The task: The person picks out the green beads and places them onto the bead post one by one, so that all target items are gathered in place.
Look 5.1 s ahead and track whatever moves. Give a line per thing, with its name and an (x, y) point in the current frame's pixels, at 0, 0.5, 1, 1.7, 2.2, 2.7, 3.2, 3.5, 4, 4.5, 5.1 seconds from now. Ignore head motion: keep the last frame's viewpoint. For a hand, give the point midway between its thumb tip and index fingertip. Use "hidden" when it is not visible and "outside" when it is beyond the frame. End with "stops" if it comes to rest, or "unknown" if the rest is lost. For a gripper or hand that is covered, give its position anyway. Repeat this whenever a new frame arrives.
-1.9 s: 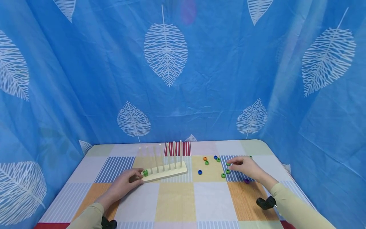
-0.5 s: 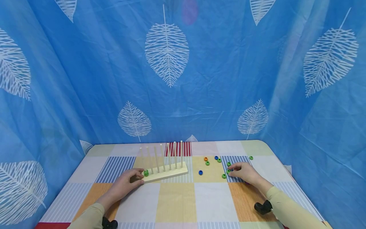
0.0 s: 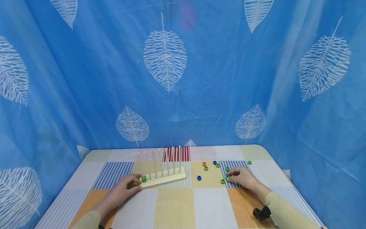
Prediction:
green bead: (227, 176) (227, 176) (226, 178) (226, 177) (227, 168) (219, 157) (207, 147) (201, 147) (193, 145) (186, 142) (177, 142)
right hand: (229, 179) (229, 179) (228, 179) (228, 179) (229, 170) (222, 159) (209, 149) (203, 148) (195, 145) (188, 143) (179, 142)

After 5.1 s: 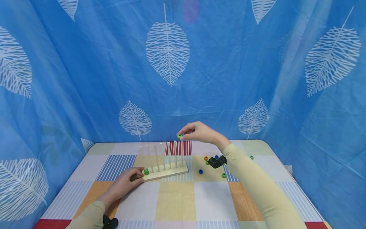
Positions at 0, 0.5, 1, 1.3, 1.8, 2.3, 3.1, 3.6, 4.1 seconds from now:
green bead: (179, 137) (172, 136) (166, 136) (160, 137) (154, 139) (149, 141) (141, 144) stops
right hand: (181, 137) (174, 137) (167, 138) (162, 138) (156, 140) (151, 141) (142, 144) stops

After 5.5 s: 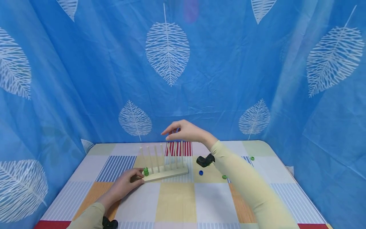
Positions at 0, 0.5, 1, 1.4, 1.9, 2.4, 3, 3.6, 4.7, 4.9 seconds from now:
right hand: (165, 137) (185, 138) (198, 146) (206, 151) (212, 156) (218, 163) (224, 170) (229, 174) (227, 177) (227, 177)

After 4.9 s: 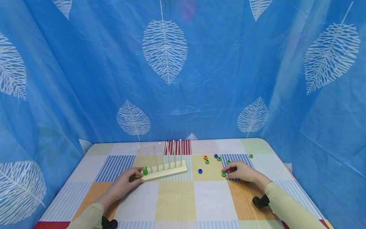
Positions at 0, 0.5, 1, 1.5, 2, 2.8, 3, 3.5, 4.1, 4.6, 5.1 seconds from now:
green bead: (224, 174) (223, 174) (223, 174) (223, 175) (223, 175) (223, 171) (222, 167) (218, 157) (213, 148) (206, 143) (200, 140)
right hand: (226, 175) (225, 175) (225, 175) (225, 175) (225, 175) (225, 172) (225, 168) (220, 159) (215, 149) (209, 144) (202, 141)

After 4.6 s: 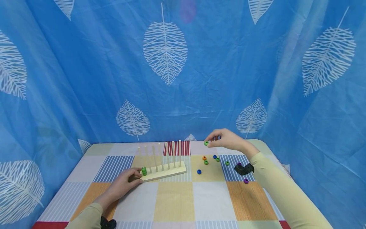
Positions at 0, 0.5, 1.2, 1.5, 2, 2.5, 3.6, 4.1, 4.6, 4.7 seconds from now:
green bead: (206, 143) (200, 140) (192, 138) (187, 138) (178, 137) (172, 137) (159, 139) (154, 140) (147, 142) (146, 143)
right hand: (208, 144) (201, 142) (193, 139) (188, 138) (179, 138) (173, 138) (160, 140) (155, 141) (149, 143) (148, 143)

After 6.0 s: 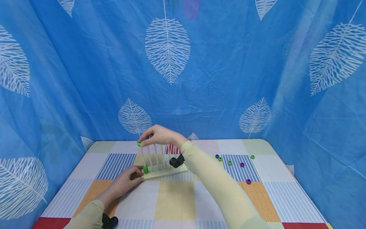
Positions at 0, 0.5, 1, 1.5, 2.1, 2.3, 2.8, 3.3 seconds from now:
green bead: (140, 144) (140, 148) (145, 165) stops
right hand: (141, 144) (141, 145) (145, 142) (161, 136) (185, 134) (192, 135) (205, 141) (216, 146)

